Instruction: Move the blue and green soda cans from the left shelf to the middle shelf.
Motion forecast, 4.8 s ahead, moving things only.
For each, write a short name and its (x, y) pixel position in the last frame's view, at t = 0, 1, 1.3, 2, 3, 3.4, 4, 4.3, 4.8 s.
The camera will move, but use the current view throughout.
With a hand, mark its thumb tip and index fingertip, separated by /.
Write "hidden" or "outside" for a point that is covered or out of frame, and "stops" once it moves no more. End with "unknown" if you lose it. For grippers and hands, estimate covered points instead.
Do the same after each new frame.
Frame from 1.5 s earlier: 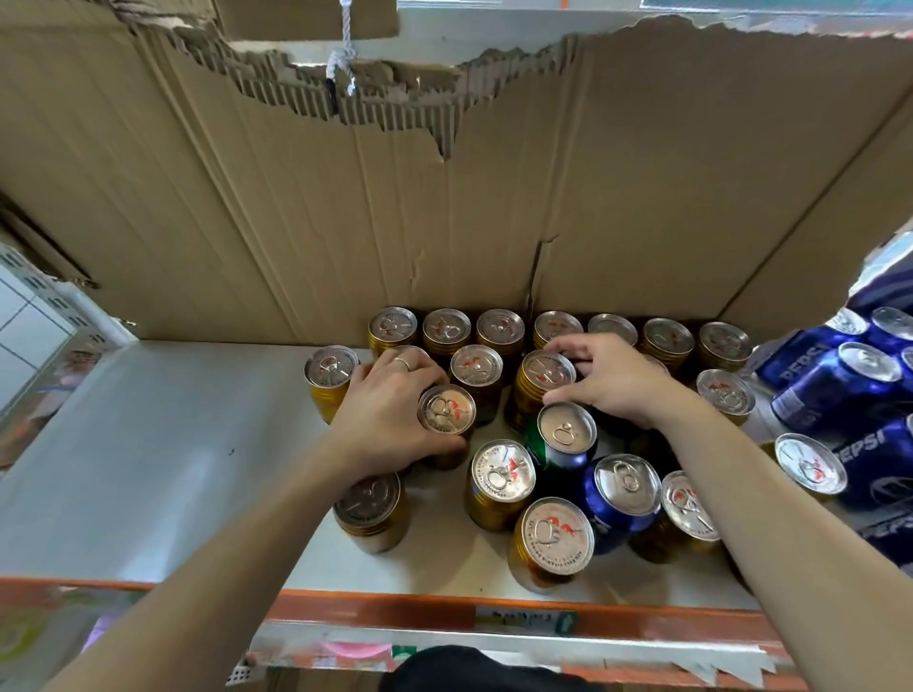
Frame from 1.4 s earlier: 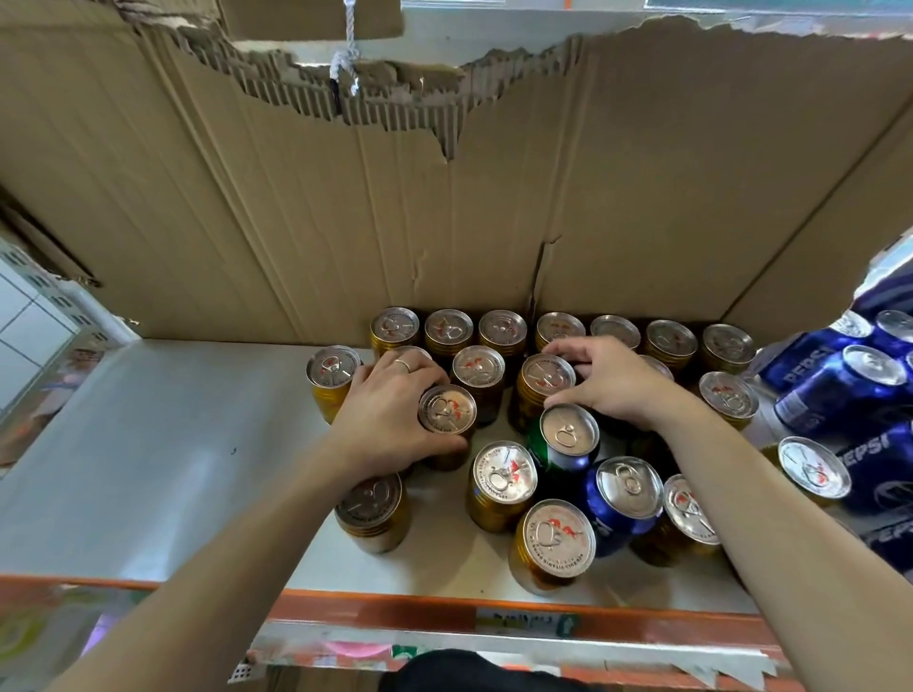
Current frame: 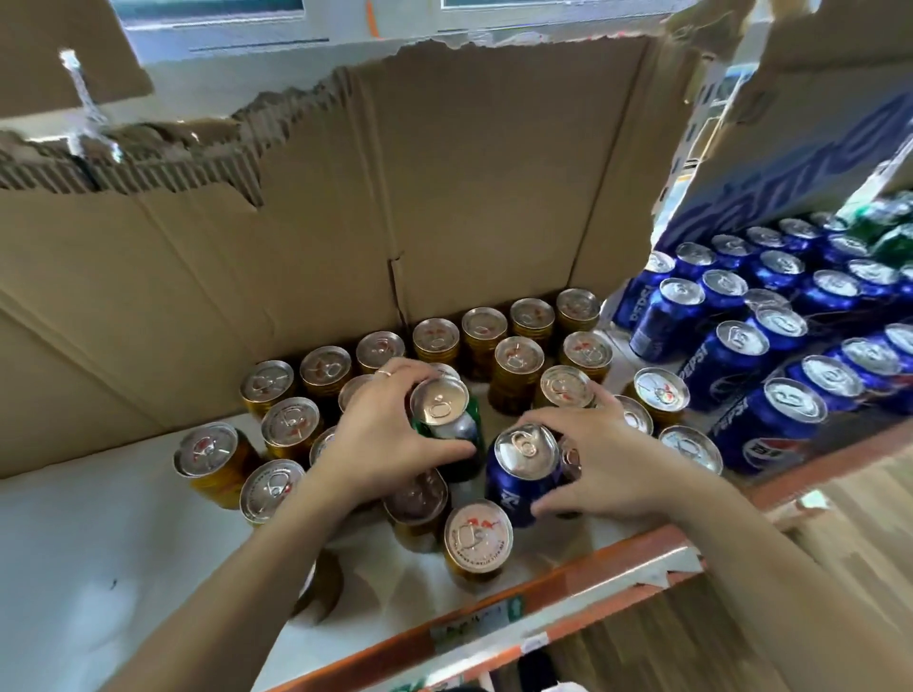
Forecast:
green soda can: (447, 419) (614, 452) (870, 501) outside outside outside outside outside outside
blue Pepsi can: (522, 469) (820, 495) outside outside outside outside outside outside hidden
left hand: (476, 447)/(446, 370) (586, 393)/(653, 405) outside/(848, 418) outside outside outside outside outside outside
right hand: (524, 501)/(509, 421) outside/(768, 410) outside outside outside outside outside outside outside

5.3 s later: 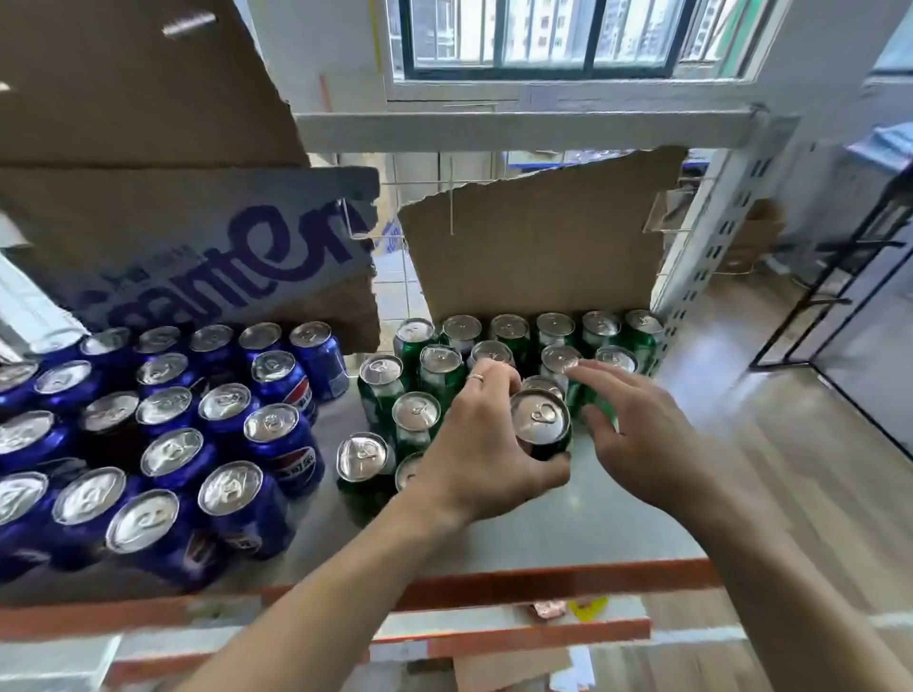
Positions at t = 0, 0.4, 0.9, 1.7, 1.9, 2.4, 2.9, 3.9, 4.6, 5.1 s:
green soda can: (541, 427) (565, 462) (547, 460) hidden hidden hidden hidden hidden hidden hidden
left hand: (566, 453)/(525, 397) (576, 474)/(524, 414) (332, 460)/(304, 409) outside outside outside outside outside outside outside
right hand: (589, 412)/(566, 370) (596, 427)/(573, 386) (388, 451)/(383, 397) outside outside outside outside outside outside outside

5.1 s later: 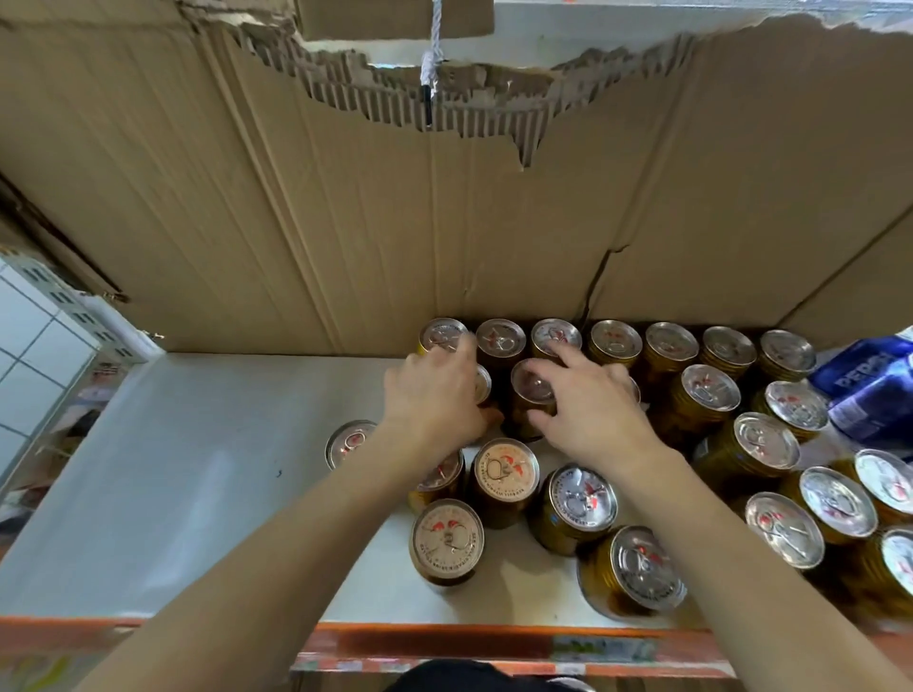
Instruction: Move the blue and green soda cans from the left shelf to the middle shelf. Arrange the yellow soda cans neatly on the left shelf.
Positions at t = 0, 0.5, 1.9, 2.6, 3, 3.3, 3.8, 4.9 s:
yellow soda can: (478, 388) (431, 387) (447, 390) (452, 403) stops
yellow soda can: (532, 391) (491, 394) (498, 402) stops
yellow soda can: (699, 401) (699, 401) (670, 404) (638, 399) (626, 403) stops
yellow soda can: (750, 452) (750, 452) (750, 452) (750, 452) (763, 453) (702, 408) (691, 404) (707, 405)
yellow soda can: (789, 411) (789, 411) (789, 411) (795, 412) (788, 412) (764, 414) (761, 412) (783, 408)
yellow soda can: (880, 485) (880, 485) (880, 485) (880, 485) hidden hidden hidden (850, 435)
left hand: (500, 404)/(463, 338) (449, 412)/(412, 356) (486, 413)/(433, 354) (679, 437)/(672, 354) (763, 473)/(776, 415) (713, 424)/(698, 382) (686, 425)/(677, 390) (859, 539)/(810, 459)
right hand: (523, 410)/(523, 361) (490, 412)/(499, 424) (670, 416)/(685, 381) (826, 427)/(807, 376) (802, 436)/(793, 408) (772, 428)/(790, 420) (764, 426)/(779, 416) (838, 449)/(837, 396)

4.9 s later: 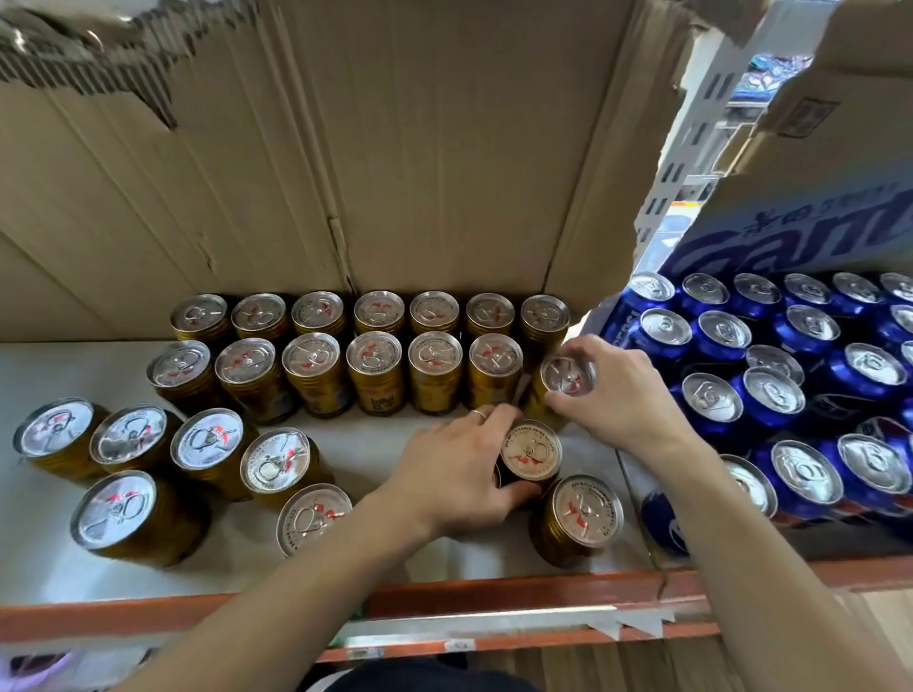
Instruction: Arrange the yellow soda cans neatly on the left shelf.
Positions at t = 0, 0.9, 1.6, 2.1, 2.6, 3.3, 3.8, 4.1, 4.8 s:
yellow soda can: (314, 522) (314, 522) (314, 522) (314, 522) (314, 522) (329, 542) (333, 539) (355, 440) (365, 432)
yellow soda can: (459, 497) (459, 497) (459, 497) (459, 497) (459, 497) (441, 490) (426, 431) (428, 424) (431, 425)
yellow soda can: (559, 387) (553, 362) stops
yellow soda can: (528, 457) (527, 456) (508, 452) (501, 422) stops
yellow soda can: (576, 519) (575, 520) (571, 425) (559, 424) (558, 423) (569, 417) stops
left hand: (541, 483)/(521, 412) (540, 481)/(526, 412) (522, 473)/(503, 398) (517, 444)/(488, 387) (513, 437)/(476, 378) (336, 582)/(364, 501) (339, 571)/(367, 470) (378, 471)/(354, 385) (370, 443)/(354, 397)
right hand: (544, 400)/(556, 351) (560, 572)/(562, 465) (564, 460)/(574, 396) (555, 454)/(568, 405) (551, 455)/(565, 396) (433, 515)/(432, 446) (412, 446)/(411, 383) (418, 445)/(432, 393) (411, 433)/(425, 374)

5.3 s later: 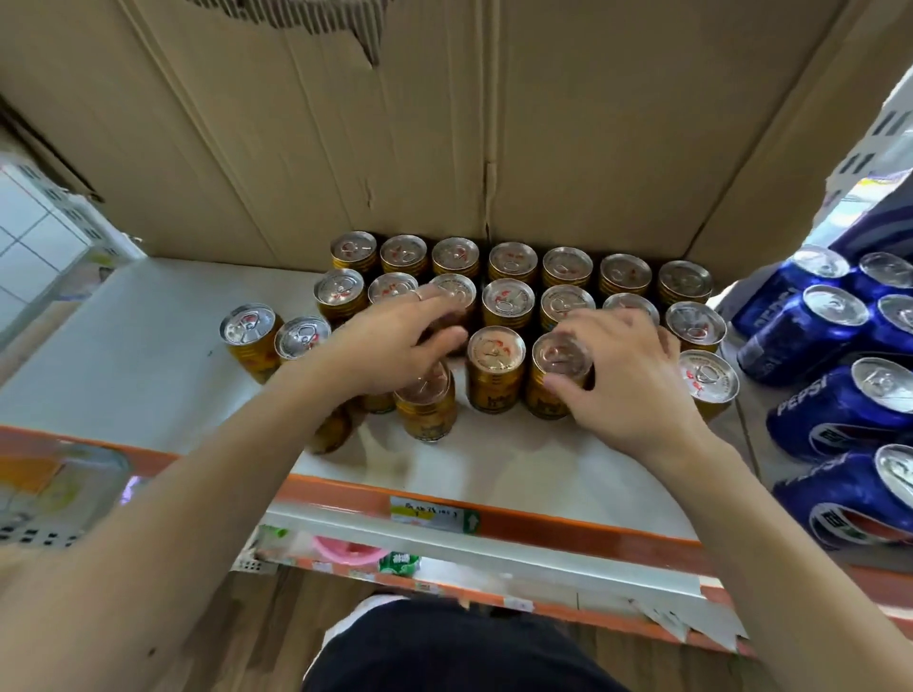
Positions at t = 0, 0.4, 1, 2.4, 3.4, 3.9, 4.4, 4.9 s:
yellow soda can: (255, 340) (255, 340) (255, 340) (267, 335) (269, 395) (289, 396) stops
yellow soda can: (366, 364) (363, 366) (373, 349) (373, 340) stops
yellow soda can: (328, 431) (328, 431) (328, 431) (295, 408) (356, 409) (345, 409) (351, 407) (369, 420)
yellow soda can: (425, 399) (416, 393) (425, 356) (434, 347) stops
yellow soda can: (705, 384) (705, 384) (705, 384) (705, 384) (705, 384) (705, 384) (694, 384) (704, 414)
left hand: (462, 334)/(466, 304) (349, 379)/(372, 322) (379, 354)/(379, 291) (289, 360)/(274, 303) (261, 417)/(267, 373) (281, 419)/(287, 378) (378, 447)/(372, 381) (400, 448)/(395, 387)
right hand: (546, 375)/(555, 321) (407, 395)/(402, 321) (410, 354)/(426, 325) (268, 435)/(290, 376) (352, 431)/(351, 385) (349, 428)/(348, 407) (633, 403)/(677, 355) (699, 434)/(728, 397)

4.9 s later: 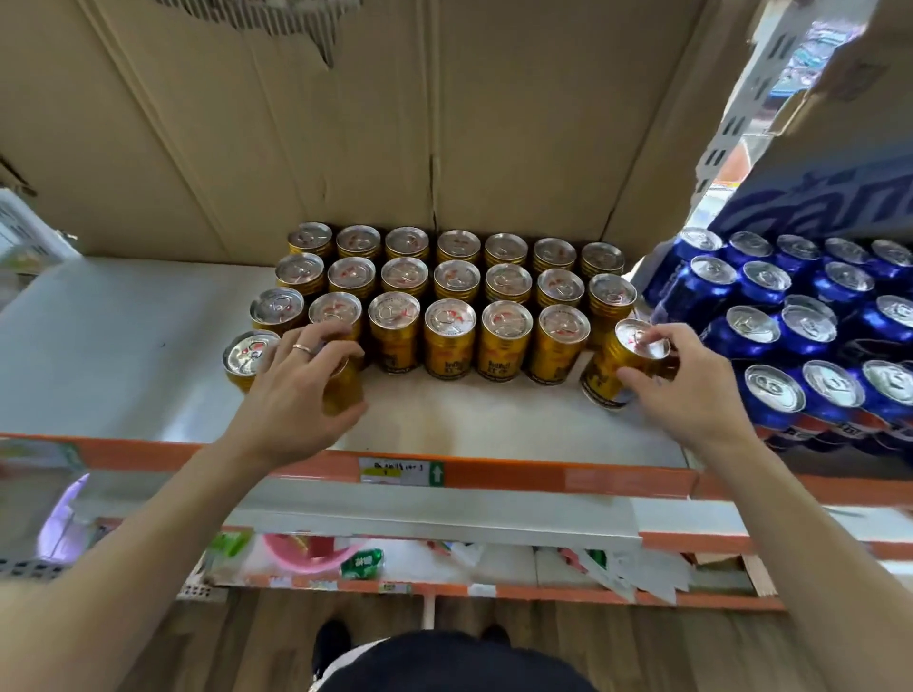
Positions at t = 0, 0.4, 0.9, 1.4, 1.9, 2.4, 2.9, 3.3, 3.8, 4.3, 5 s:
yellow soda can: (338, 382) (330, 376) (323, 376) (321, 376) (330, 377) hidden hidden hidden (319, 367) stops
yellow soda can: (609, 300) (609, 300) (609, 300) (609, 300) (612, 307) (595, 375) (443, 382) (450, 378) stops
yellow soda can: (625, 362) (469, 380) (391, 376) (392, 375) (392, 375) (396, 376) (394, 374) (395, 373) hidden hidden (394, 375)
yellow soda can: (601, 261) (601, 261) (601, 261) (601, 261) (601, 261) (601, 261) (601, 261) (601, 261) (596, 272) (627, 321) (513, 382)
left hand: (368, 407)/(360, 352) (330, 406)/(322, 349) (328, 400)/(310, 356) (306, 379)/(304, 331) (347, 387)/(316, 343) (394, 391)/(390, 343) (389, 386)/(380, 352) (404, 389)/(390, 346) (448, 390)/(438, 356) (448, 384)/(437, 347) (288, 415)/(242, 342)
right hand: (620, 371)/(639, 338) (472, 404)/(471, 349) (395, 398)/(393, 347) (617, 329)/(615, 319) (601, 313)/(618, 281) (602, 391)/(602, 348) (464, 404)/(444, 366) (512, 352)/(499, 321) (586, 285)/(605, 260) (624, 332)/(646, 304) (513, 410)/(521, 378)

